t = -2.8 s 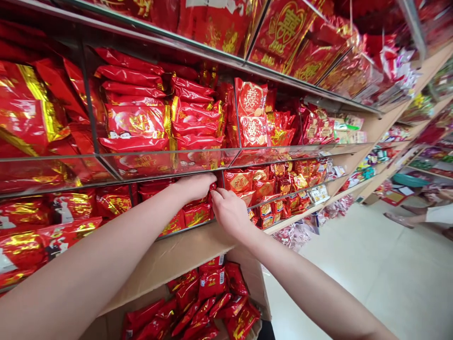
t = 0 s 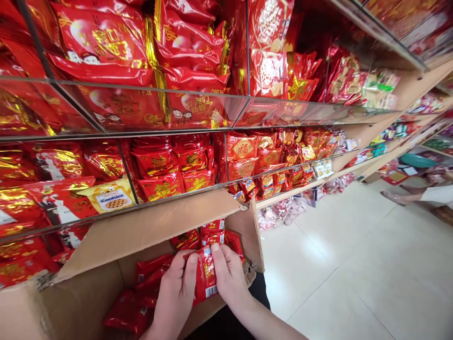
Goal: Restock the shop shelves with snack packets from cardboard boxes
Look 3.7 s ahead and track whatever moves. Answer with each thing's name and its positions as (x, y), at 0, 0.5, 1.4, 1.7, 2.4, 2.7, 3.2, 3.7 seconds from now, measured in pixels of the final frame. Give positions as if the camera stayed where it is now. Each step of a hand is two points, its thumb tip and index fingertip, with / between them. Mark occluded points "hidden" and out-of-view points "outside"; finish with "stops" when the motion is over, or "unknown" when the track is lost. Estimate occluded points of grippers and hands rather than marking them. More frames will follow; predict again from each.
red and gold snack packet: (205, 274) (202, 277) (212, 242) (230, 187) (211, 147) (213, 156) hidden hidden
left hand: (197, 257)/(200, 257) (209, 262)/(211, 289) unknown
right hand: (214, 247)/(212, 268) (219, 275)/(212, 257) (215, 263)/(236, 225) (232, 205)/(239, 181) (216, 157)/(212, 158) (221, 180)/(213, 176) (214, 179)/(210, 172) (221, 281)/(216, 251)

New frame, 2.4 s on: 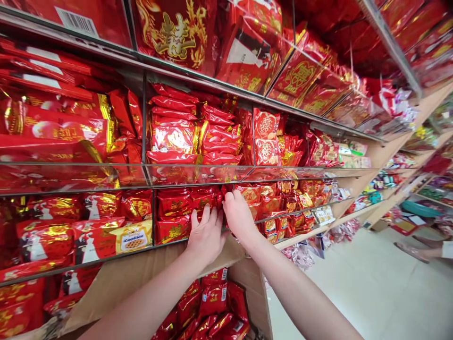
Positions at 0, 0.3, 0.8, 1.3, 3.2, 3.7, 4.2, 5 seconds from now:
red and gold snack packet: hidden hidden hidden hidden (218, 306) outside (229, 264) (186, 201)
left hand: (226, 229)/(222, 213) (219, 227)/(222, 211) (218, 229)/(223, 212) outside unknown
right hand: (229, 202)/(225, 202) (233, 224)/(225, 218) (228, 223)/(223, 216) outside/(220, 309) outside (229, 286)/(228, 311) (230, 275)/(225, 264) (190, 201)/(186, 196)

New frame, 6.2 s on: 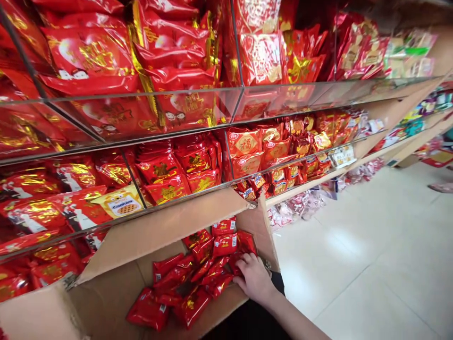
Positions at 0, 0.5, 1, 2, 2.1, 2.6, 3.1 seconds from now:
red and gold snack packet: hidden hidden hidden (212, 260) (212, 259) (210, 265) (189, 156)
right hand: (236, 277)/(236, 267) (236, 277)/(236, 267) (234, 278)/(229, 272) (235, 238)/(234, 252) (237, 239)/(234, 253) (223, 268)/(221, 245) (199, 158)/(200, 143)

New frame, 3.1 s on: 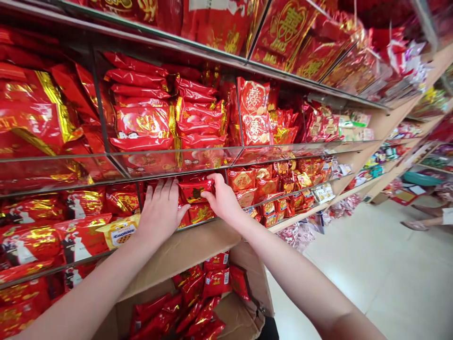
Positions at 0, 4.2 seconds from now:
right hand: (204, 192)/(207, 178) (216, 321)/(220, 312)

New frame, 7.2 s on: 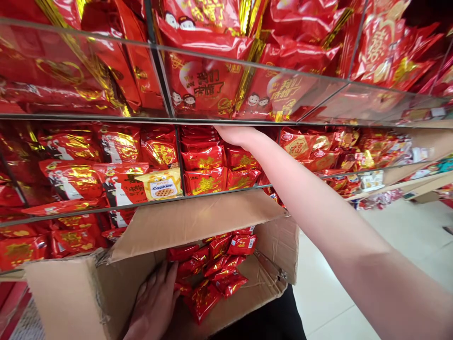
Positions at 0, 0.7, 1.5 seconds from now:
left hand: (170, 288)/(174, 263) (211, 262)/(221, 249) (234, 170)/(229, 167)

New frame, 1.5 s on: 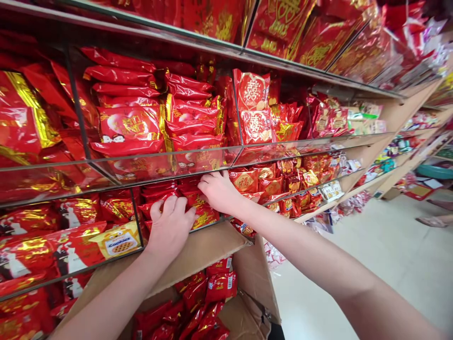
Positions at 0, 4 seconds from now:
left hand: (194, 214)/(193, 211) (201, 328)/(194, 303)
right hand: (201, 191)/(202, 191) (245, 330)/(226, 298)

